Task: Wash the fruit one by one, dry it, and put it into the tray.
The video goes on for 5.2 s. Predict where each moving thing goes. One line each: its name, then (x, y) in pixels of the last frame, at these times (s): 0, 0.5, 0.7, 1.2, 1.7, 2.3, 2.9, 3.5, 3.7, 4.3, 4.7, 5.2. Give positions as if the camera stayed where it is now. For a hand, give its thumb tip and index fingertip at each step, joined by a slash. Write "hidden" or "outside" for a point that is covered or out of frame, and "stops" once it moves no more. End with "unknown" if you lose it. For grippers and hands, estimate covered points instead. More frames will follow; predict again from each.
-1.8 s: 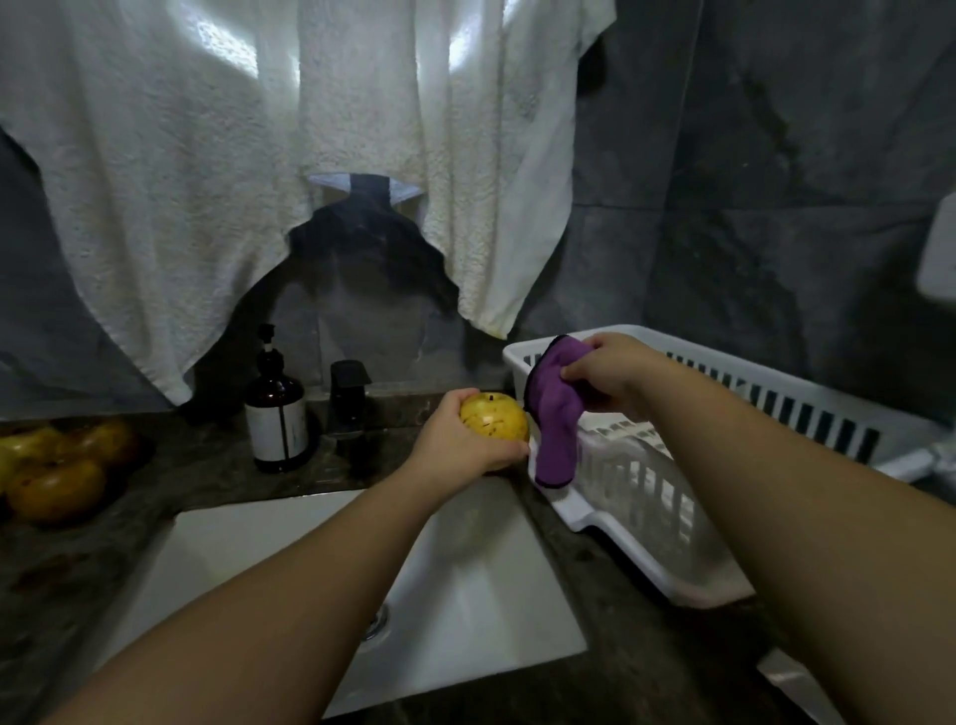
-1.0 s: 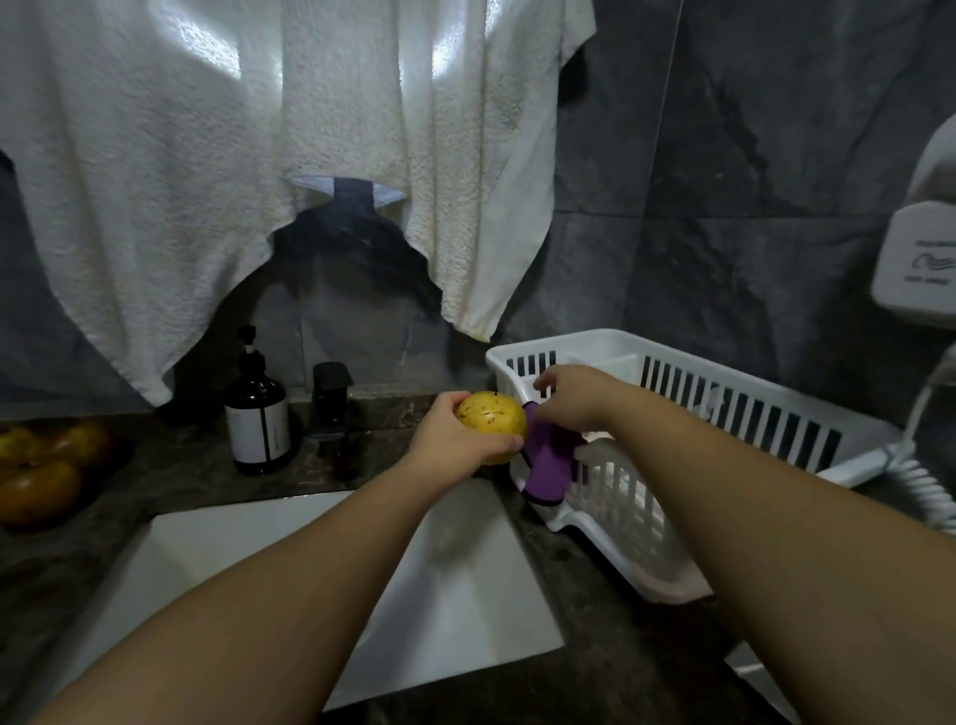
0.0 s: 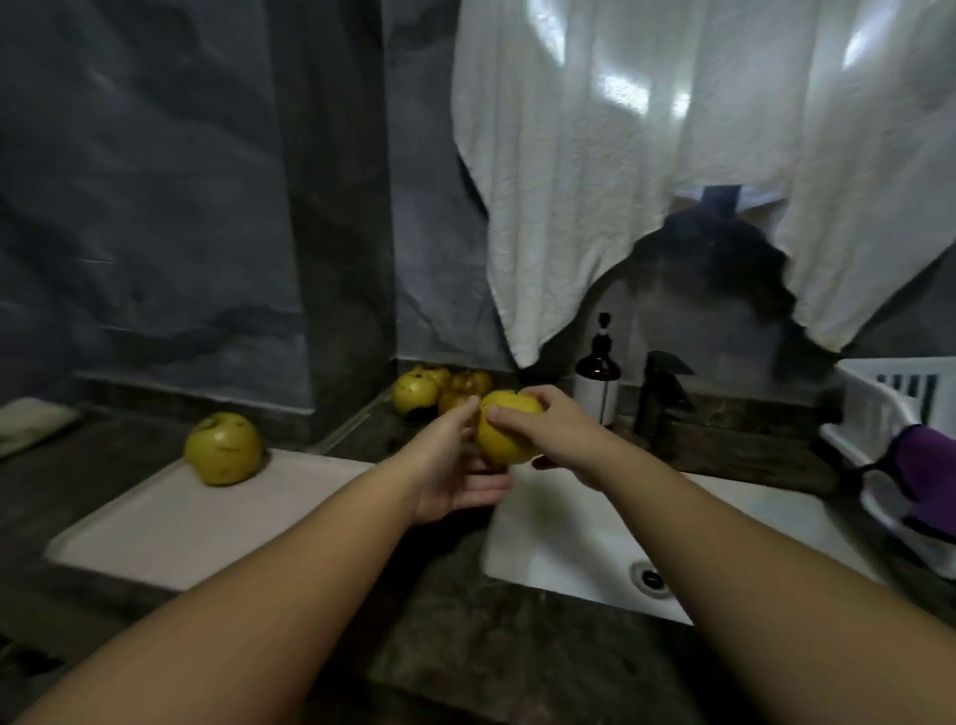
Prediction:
yellow speckled fruit: (508, 428) (313, 449) (296, 451) (292, 451) (289, 454) (289, 454) (289, 454) (289, 454) hidden hidden hidden hidden
orange-brown round fruit: (456, 402) (456, 402) (456, 402) (456, 402) (456, 402) (456, 402) (480, 407) (644, 466) (663, 470) (670, 474) (674, 473) (675, 466)
left hand: (483, 399)/(505, 431) (283, 428)/(301, 448) (240, 426)/(262, 462) (237, 424)/(265, 449) (253, 405)/(263, 432) (468, 414)/(449, 389) (470, 415)/(460, 400) (649, 444)/(635, 457) (679, 456)/(657, 471) (671, 455)/(669, 472) (675, 454)/(665, 462) (674, 446)/(666, 453)
right hand: (486, 407)/(514, 392) (294, 461)/(328, 414) (275, 461)/(314, 416) (273, 466)/(310, 414) (302, 462)/(329, 395) (470, 421)/(487, 386) (465, 421)/(488, 393) (627, 482)/(642, 434) (646, 492)/(661, 439) (669, 457)/(676, 446) (695, 387)/(686, 390) (676, 386)/(677, 371)

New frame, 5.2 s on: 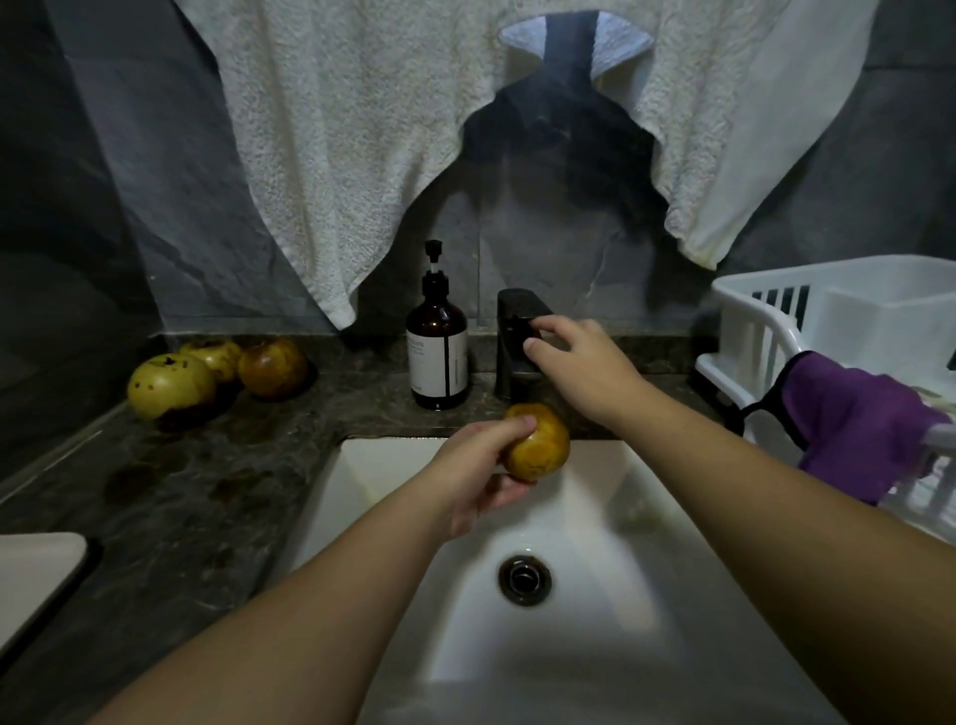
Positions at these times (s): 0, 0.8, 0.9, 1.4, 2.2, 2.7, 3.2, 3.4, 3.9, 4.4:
orange-brown round fruit: (533, 441) (538, 439) (535, 439) (538, 448) (537, 464) (537, 463) (539, 466) stops
left hand: (531, 415)/(525, 423) (537, 418)/(524, 417) (536, 424)/(527, 416) (519, 404)/(528, 433) (523, 404)/(535, 438) (520, 407)/(539, 456) (526, 404)/(533, 430) (522, 407)/(538, 441) stops
right hand: (527, 335)/(530, 312) (548, 315)/(539, 309) (565, 334)/(557, 352) (538, 404)/(530, 430) (539, 412)/(531, 430) stops

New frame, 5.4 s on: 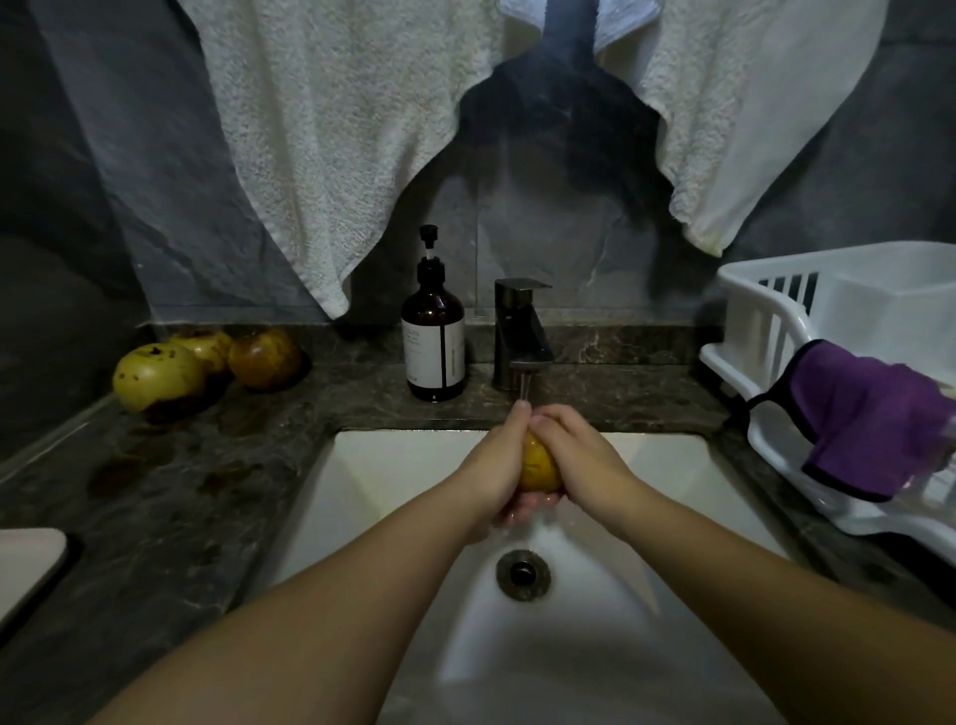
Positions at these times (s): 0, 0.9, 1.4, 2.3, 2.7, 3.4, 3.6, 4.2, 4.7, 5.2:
orange-brown round fruit: (538, 459) (527, 455) (521, 461) (508, 455) (513, 459) (506, 454) (512, 457) stops
left hand: (528, 397)/(547, 440) (526, 394)/(519, 436) (511, 399)/(508, 436) (504, 391)/(515, 437) (505, 394)/(508, 439) (489, 403)/(512, 451) (496, 407)/(521, 468) (511, 422)/(523, 447) (508, 417)/(517, 442) (506, 409)/(519, 440)
right hand: (536, 410)/(527, 420) (532, 400)/(519, 424) (520, 410)/(506, 423) (514, 400)/(507, 421) (518, 402)/(503, 426) (487, 437)/(503, 403) (497, 462)/(522, 409) (513, 469)/(518, 429) (511, 466)/(512, 429) (506, 454)/(518, 418)

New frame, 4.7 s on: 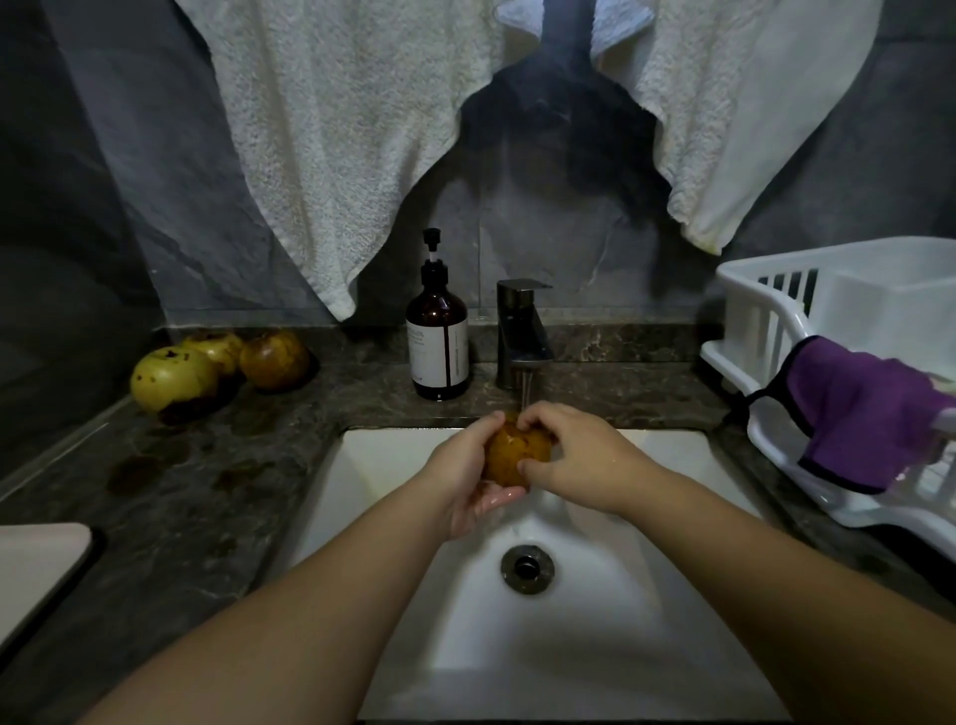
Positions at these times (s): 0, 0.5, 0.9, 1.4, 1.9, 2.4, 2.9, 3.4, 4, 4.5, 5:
left hand: (510, 415)/(520, 439) (509, 407)/(522, 438) (510, 403)/(534, 440) (515, 407)/(535, 441) (504, 410)/(524, 442) (523, 401)/(514, 421) (503, 386)/(527, 429) (510, 385)/(524, 414) (519, 400)/(528, 432) (530, 407)/(528, 425) (538, 450)/(502, 398)
right hand: (514, 462)/(515, 426) (508, 450)/(520, 415) (519, 428)/(518, 407) (519, 400)/(522, 407) (522, 406)/(516, 403) (527, 401)/(536, 419) (521, 399)/(521, 413) (522, 394)/(517, 410) (521, 402)/(515, 410) (523, 310)/(507, 284) (562, 373)/(561, 364)

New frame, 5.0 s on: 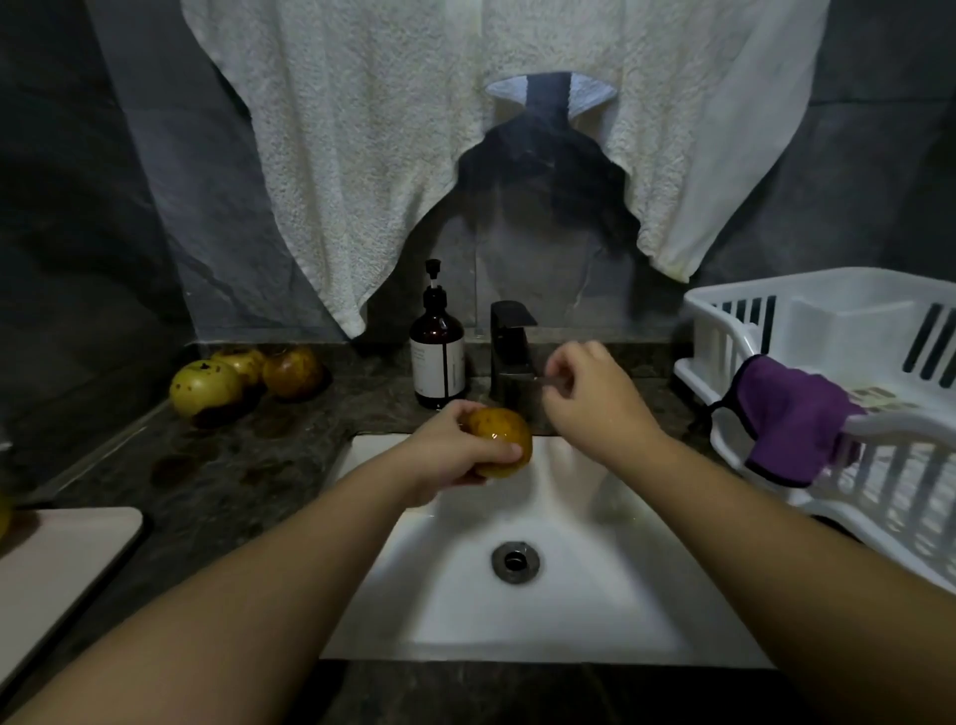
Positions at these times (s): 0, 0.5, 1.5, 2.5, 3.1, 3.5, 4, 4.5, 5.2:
orange-brown round fruit: (497, 441) (474, 503) (446, 432) (425, 431) (416, 418) (407, 429) (444, 437) (481, 446) (496, 445)
left hand: (521, 450)/(492, 406) (490, 539)/(482, 470) (474, 442)/(441, 393) (432, 411)/(408, 408) (416, 395)/(393, 388) (371, 392)/(424, 426) (425, 435)/(446, 430) (469, 402)/(499, 440) (480, 405)/(507, 444)
right hand: (542, 384)/(541, 376) (542, 523)/(518, 516) (515, 438)/(492, 412) (423, 274)/(407, 278) (423, 274)/(406, 278) (409, 309)/(387, 323) (410, 404)/(395, 391) (485, 397)/(468, 395) (495, 396)/(473, 395)

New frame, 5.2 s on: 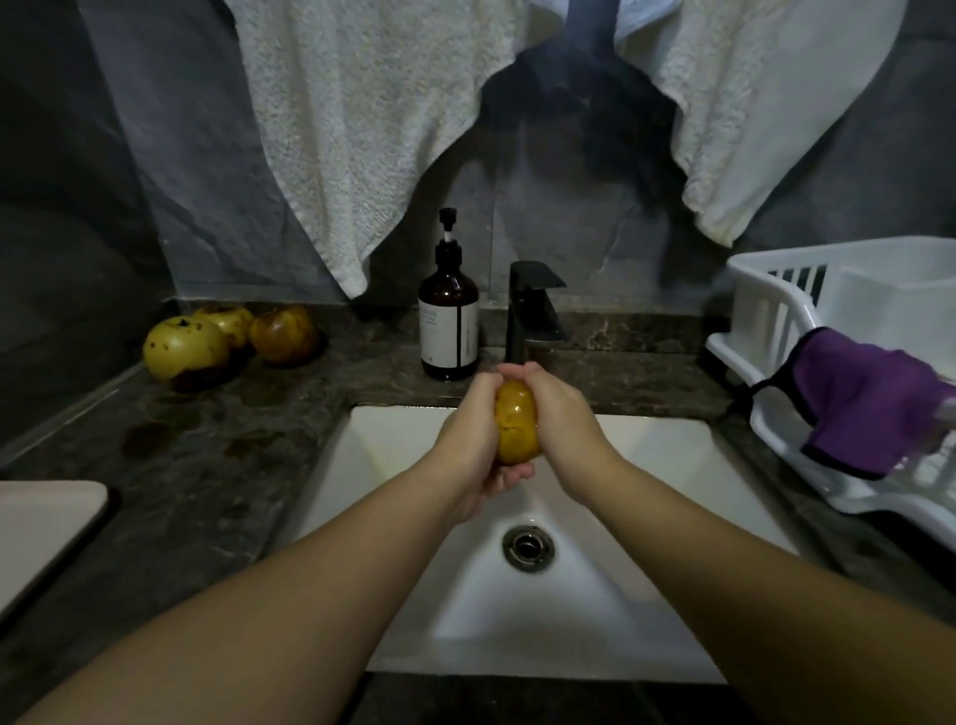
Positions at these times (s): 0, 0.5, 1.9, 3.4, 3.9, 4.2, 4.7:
orange-brown round fruit: (515, 422) (516, 421) (501, 403) (504, 425) (502, 420) (500, 418) (503, 428)
left hand: (499, 376)/(525, 421) (503, 373)/(526, 412) (480, 368)/(514, 399) (499, 368)/(520, 401) (492, 372)/(517, 401) (493, 372)/(523, 407) (491, 374)/(523, 416)
right hand: (516, 366)/(492, 364) (518, 363)/(492, 368) (487, 381)/(499, 369) (508, 373)/(489, 376) (509, 369)/(493, 363) (505, 374)/(492, 365) (501, 381)/(484, 369)

